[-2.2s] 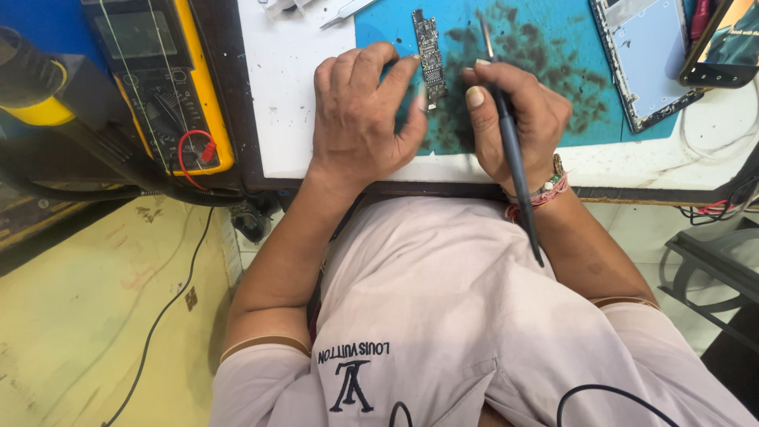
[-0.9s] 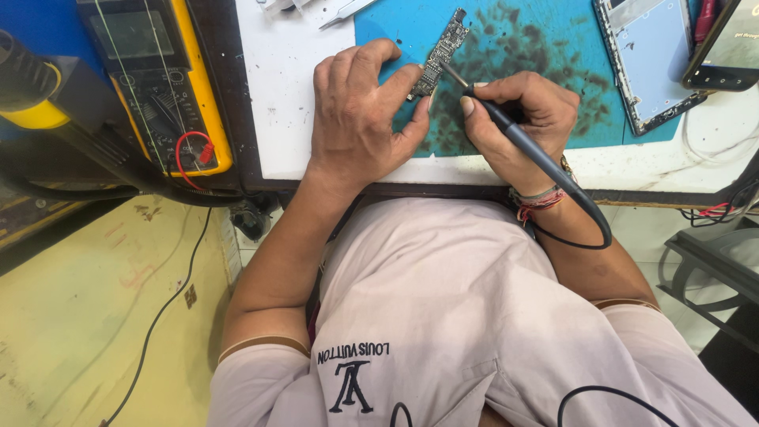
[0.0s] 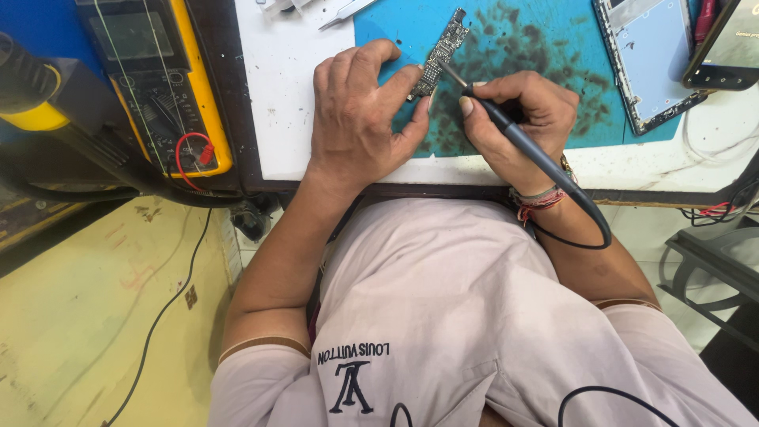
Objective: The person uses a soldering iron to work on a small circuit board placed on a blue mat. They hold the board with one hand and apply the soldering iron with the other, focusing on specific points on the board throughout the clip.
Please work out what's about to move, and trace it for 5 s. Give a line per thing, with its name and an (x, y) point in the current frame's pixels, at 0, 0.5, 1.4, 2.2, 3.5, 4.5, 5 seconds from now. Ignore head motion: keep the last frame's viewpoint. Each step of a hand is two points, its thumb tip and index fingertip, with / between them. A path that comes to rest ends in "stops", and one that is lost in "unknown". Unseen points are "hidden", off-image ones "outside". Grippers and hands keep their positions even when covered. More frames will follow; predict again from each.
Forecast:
small circuit board: (439, 55) (439, 55) (441, 56) (430, 68) stops

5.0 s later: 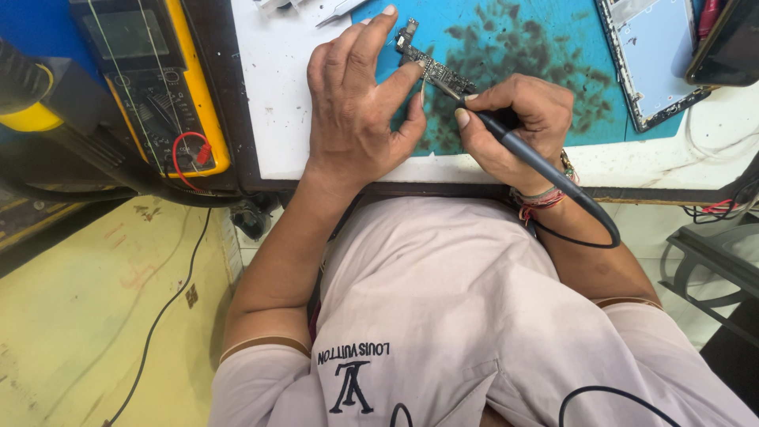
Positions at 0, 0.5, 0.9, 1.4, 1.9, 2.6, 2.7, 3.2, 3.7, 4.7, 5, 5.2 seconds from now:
dark gray soldering iron: (517, 145) (517, 143) (520, 141) (518, 144) (522, 143) (520, 141) (520, 144) (519, 142) (519, 142) (707, 113) (720, 63) (718, 50)
right hand: (464, 109)/(477, 104) (465, 109)/(478, 103) (467, 104)/(481, 101) (467, 108)/(480, 103) (469, 104)/(484, 101) (469, 103)/(482, 100) (468, 104)/(481, 101) (468, 104)/(480, 101) (467, 104)/(480, 100) (725, 19)/(718, 41) (711, 13)/(712, 36) (714, 5)/(716, 25)

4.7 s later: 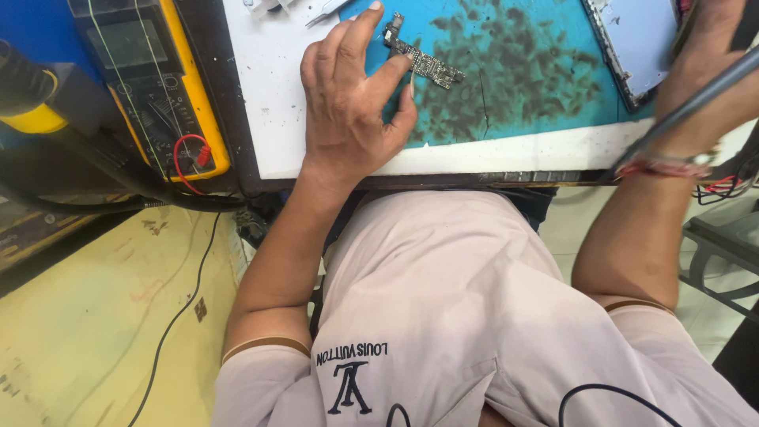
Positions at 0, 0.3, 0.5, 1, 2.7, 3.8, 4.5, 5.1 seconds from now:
dark gray soldering iron: (706, 95) (718, 44) (715, 31) (738, 73) (730, 24) (537, 122) (634, 65) (513, 130)
right hand: outside/(712, 21) outside/(708, 17) outside/(712, 6) (739, 3)/(724, 14) outside (501, 77)/(504, 52) (602, 35)/outside (475, 92)/(490, 70)

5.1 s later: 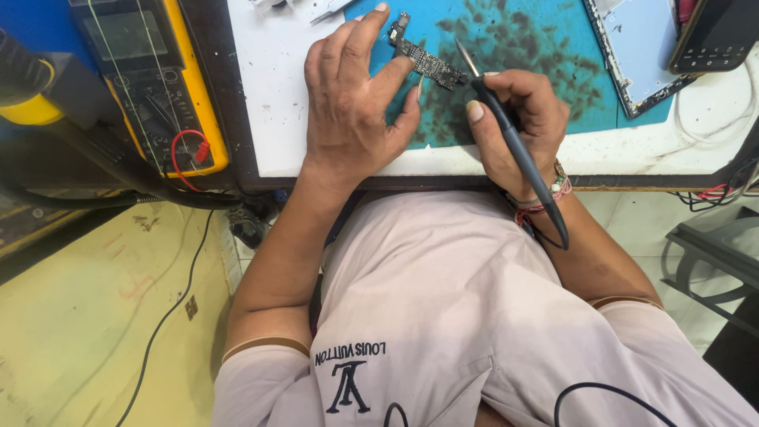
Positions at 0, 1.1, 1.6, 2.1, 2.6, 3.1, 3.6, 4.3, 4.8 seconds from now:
dark gray soldering iron: (514, 140) (712, 148) (704, 133) (628, 173) (515, 140) (518, 138) (513, 137) stops
right hand: (477, 102)/(492, 80) (688, 108)/outside (665, 103)/outside (622, 142)/(653, 83) (468, 99)/(478, 83) (470, 100)/(482, 95) (462, 101)/(472, 94) stops

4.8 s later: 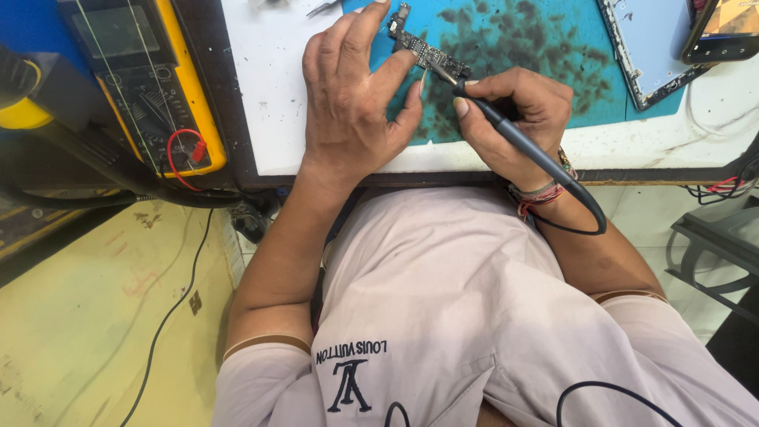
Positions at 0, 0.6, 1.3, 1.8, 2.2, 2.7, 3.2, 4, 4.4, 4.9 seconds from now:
right hand: (462, 98)/(475, 88) (463, 99)/(475, 89) (462, 97)/(473, 87) (464, 97)/(475, 87) (471, 92)/(482, 84) (478, 85)/(493, 71) (470, 94)/(485, 84) (469, 95)/(484, 89) (461, 100)/(477, 93) (459, 102)/(474, 94)

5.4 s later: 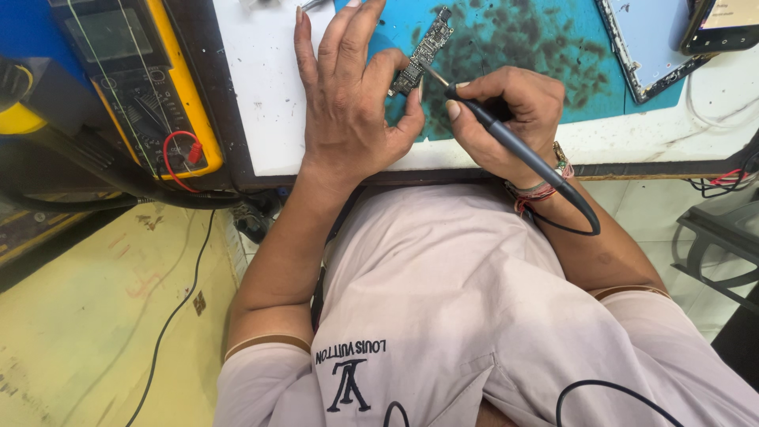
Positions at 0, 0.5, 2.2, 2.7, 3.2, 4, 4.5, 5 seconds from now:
small circuit board: (423, 52) (425, 52) (421, 56) (426, 56) (427, 59) (444, 57) (446, 52) (444, 50)
dark gray soldering iron: (505, 136) (509, 135) hidden hidden (696, 83) (546, 137) (526, 140) (520, 142)
left hand: (411, 93)/(398, 76) (411, 91)/(398, 76) (414, 90)/(397, 74) (417, 93)/(400, 74) (426, 100)/(400, 85) (430, 84)/(412, 59) (424, 92)/(410, 70) (426, 92)/(412, 72)

